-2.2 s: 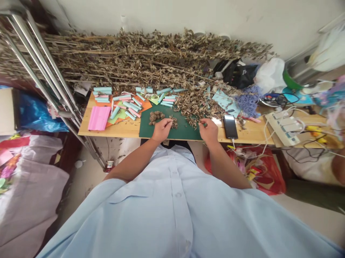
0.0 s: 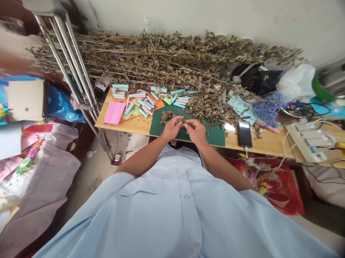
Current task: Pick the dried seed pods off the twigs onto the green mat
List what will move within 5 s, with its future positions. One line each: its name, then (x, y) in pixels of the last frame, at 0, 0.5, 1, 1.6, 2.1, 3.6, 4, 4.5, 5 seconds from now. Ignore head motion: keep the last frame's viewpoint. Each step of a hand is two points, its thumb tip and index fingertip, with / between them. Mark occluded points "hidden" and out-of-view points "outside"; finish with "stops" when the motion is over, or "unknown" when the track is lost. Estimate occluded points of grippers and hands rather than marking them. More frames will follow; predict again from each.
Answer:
right hand: (185, 124)/(185, 123) (185, 125)/(186, 122) (189, 124)/(190, 121) (189, 125)/(190, 122) (186, 126)/(186, 124) (185, 123)/(187, 118) (186, 122)/(189, 116) (187, 123)/(189, 115) (191, 121)/(193, 114)

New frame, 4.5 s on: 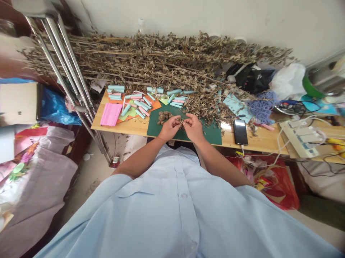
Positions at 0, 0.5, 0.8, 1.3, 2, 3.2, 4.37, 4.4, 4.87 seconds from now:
right hand: (184, 123)/(186, 115) (188, 121)/(190, 114) (186, 121)/(185, 117) (184, 124)/(179, 119) (187, 123)/(184, 116) stops

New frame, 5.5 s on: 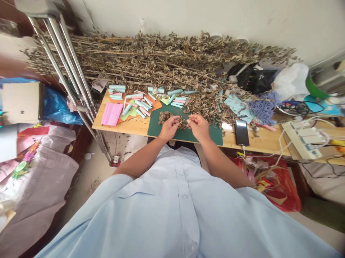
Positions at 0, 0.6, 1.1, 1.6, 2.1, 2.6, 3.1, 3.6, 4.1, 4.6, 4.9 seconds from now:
left hand: (179, 123)/(180, 118) (180, 124)/(180, 118) (181, 125)/(181, 118) (177, 121)/(178, 117) (177, 120)/(179, 118) (173, 115)/(177, 117) (164, 107)/(178, 110) (174, 105)/(183, 108) (169, 124)/(172, 123) (169, 130)/(171, 128) (173, 128)/(176, 126)
right hand: (187, 120)/(189, 118) (181, 137)/(180, 135) (183, 123)/(184, 119) (187, 118)/(188, 117) (188, 121)/(188, 120) (188, 131)/(187, 131) (185, 133)/(184, 131) (180, 124)/(177, 123) (186, 126)/(182, 122) (181, 132)/(176, 129) (188, 121)/(188, 117)

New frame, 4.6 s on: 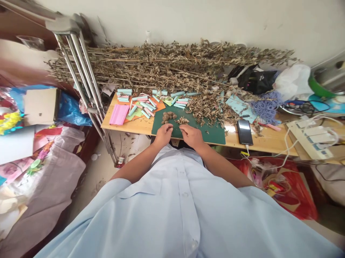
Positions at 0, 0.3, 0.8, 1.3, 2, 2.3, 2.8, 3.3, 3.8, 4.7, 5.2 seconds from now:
left hand: (172, 129)/(174, 127) (176, 127)/(179, 125) (179, 120)/(180, 117) (182, 120)/(184, 122) (181, 120)/(183, 122) (180, 119)/(182, 121) (181, 120)/(183, 123) (181, 119)/(181, 123) (182, 121)/(183, 122) stops
right hand: (183, 130)/(179, 128) (190, 121)/(190, 117) (190, 119)/(190, 115) (190, 120)/(189, 115) (186, 119)/(188, 114) (186, 120)/(188, 116) (185, 120)/(186, 114) (185, 120)/(186, 116) (185, 120)/(187, 114) (184, 121)/(186, 117) (184, 121)/(186, 117)

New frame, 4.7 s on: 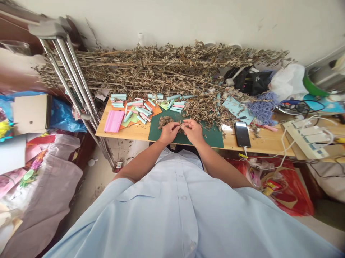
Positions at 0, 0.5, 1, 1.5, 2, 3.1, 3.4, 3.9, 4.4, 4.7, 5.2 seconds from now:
right hand: (182, 126)/(183, 122) (181, 127)/(183, 122) (183, 125)/(183, 124) (184, 125)/(184, 124) (183, 124)/(184, 121) (182, 127)/(182, 122) (183, 126)/(183, 122) (185, 125)/(185, 122) (183, 135)/(182, 133) (182, 147)/(178, 148) (183, 128)/(183, 123)

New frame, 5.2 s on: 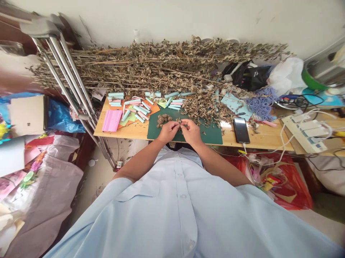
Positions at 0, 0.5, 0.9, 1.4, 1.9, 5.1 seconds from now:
left hand: (179, 126)/(180, 127) (177, 124)/(180, 124) (177, 124)/(179, 125) (178, 126)/(180, 126) (177, 123)/(179, 124) (178, 120)/(179, 115)
right hand: (182, 126)/(181, 121) (184, 125)/(182, 124) (179, 137)/(178, 137) (183, 125)/(181, 120) (181, 143)/(179, 143) unknown

